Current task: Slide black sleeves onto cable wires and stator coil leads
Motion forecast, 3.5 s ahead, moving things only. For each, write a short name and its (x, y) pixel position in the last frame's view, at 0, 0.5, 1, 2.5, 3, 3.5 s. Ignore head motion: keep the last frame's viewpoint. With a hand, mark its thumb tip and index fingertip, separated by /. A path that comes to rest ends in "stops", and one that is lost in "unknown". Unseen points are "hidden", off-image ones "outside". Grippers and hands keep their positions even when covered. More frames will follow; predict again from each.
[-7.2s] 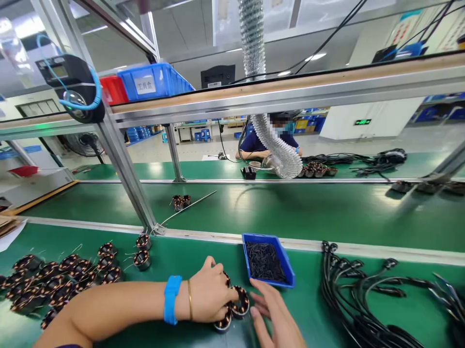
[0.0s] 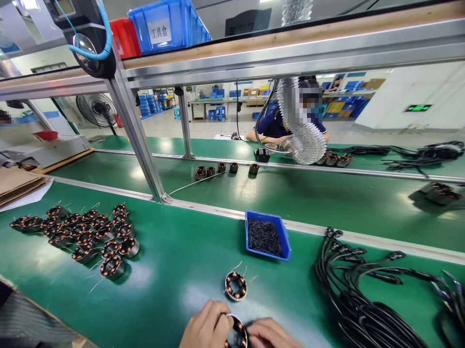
copper-wound stator coil: (235, 286) (235, 286) (214, 283) (218, 273) (205, 228) (205, 228)
copper-wound stator coil: (112, 267) (112, 267) (112, 267) (112, 267) (108, 275) (225, 285)
left hand: (232, 327)/(230, 326) (215, 284)/(233, 286) (220, 295)/(224, 289) (226, 280)/(224, 275) (114, 284)/(118, 275) (229, 308)/(223, 288)

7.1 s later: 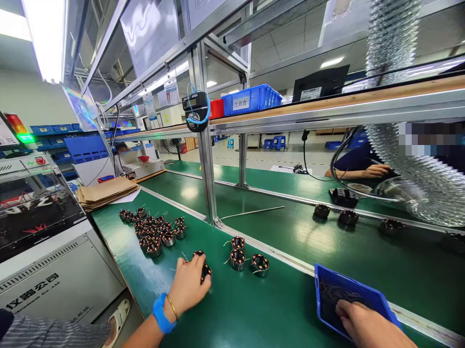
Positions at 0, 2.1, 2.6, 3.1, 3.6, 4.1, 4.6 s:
copper-wound stator coil: (202, 269) outside outside outside stops
copper-wound stator coil: hidden (282, 320) (282, 320) (288, 326) (291, 333) stops
left hand: (207, 275)/(208, 258) outside outside (287, 332)/(304, 320) outside/(294, 324) outside/(295, 324) (298, 347)/(292, 324)

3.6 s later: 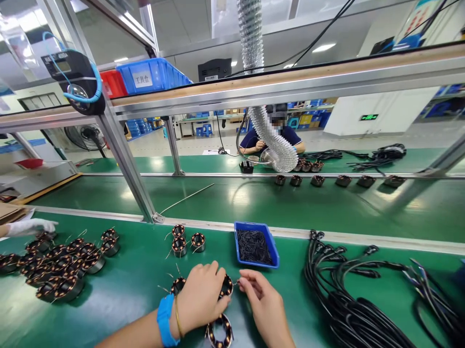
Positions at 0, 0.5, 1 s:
right hand: (240, 277)/(239, 275) (237, 279)/(235, 276) (235, 298)/(228, 292)

